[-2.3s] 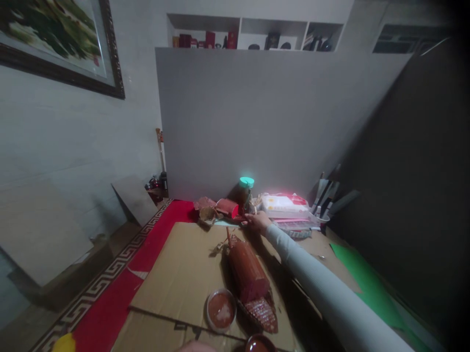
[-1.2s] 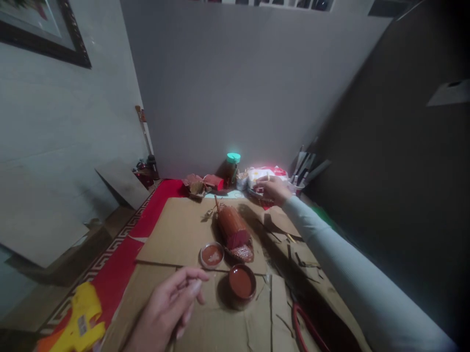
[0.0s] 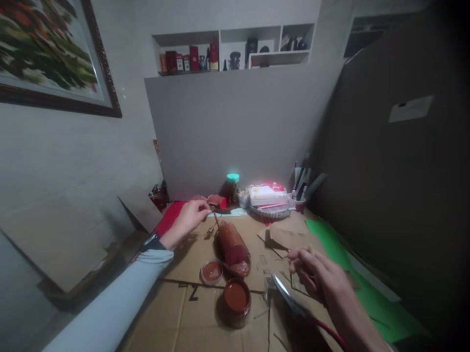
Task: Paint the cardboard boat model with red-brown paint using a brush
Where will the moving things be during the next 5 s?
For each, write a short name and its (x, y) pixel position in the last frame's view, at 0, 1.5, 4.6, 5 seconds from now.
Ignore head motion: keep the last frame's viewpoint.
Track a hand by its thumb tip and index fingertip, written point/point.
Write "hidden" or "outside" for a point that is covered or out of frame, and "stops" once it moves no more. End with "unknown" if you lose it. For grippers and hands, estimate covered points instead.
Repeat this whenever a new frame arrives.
red-brown cardboard boat model: (232, 245) (234, 244) (174, 204) (175, 207)
left hand: (214, 208)/(210, 213) (218, 209)/(217, 212) (167, 194)/(163, 194) (168, 203)/(165, 205)
right hand: (296, 246)/(288, 259) (294, 245)/(296, 270) unknown

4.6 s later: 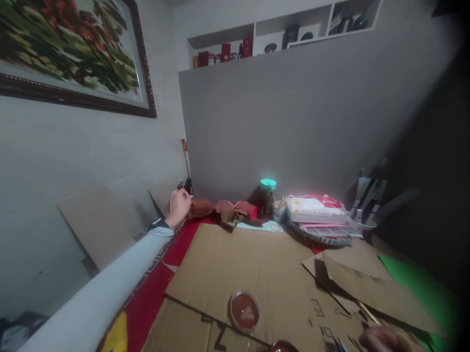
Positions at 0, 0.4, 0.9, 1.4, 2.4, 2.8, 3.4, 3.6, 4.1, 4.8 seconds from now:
wooden-handled paintbrush: hidden hidden hidden (412, 351) outside outside outside (366, 351) outside outside
left hand: (192, 196)/(188, 196) (193, 207)/(190, 207) (195, 205)/(192, 207) (182, 190)/(180, 194) unknown

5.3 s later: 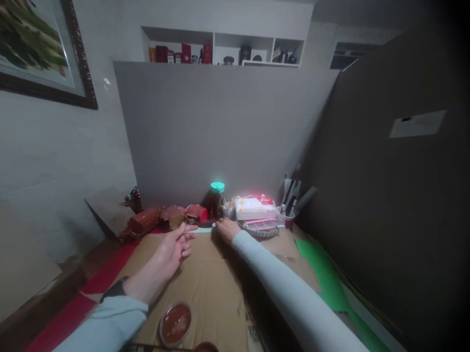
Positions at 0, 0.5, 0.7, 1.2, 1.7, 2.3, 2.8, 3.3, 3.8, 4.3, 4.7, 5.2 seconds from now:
white tissue: hidden hidden hidden hidden (282, 164) (189, 270) outside (190, 323) outside (246, 294) (219, 318) outside
left hand: (188, 226)/(197, 228) (195, 226)/(205, 230) (197, 227)/(205, 231) (194, 229)/(202, 232) (193, 232)/(200, 234) unknown
right hand: (215, 236)/(216, 229) (246, 206)/(248, 198) (258, 204)/(260, 198) (260, 197)/(262, 193) (294, 151)/(302, 148) (155, 314)/(114, 308) unknown

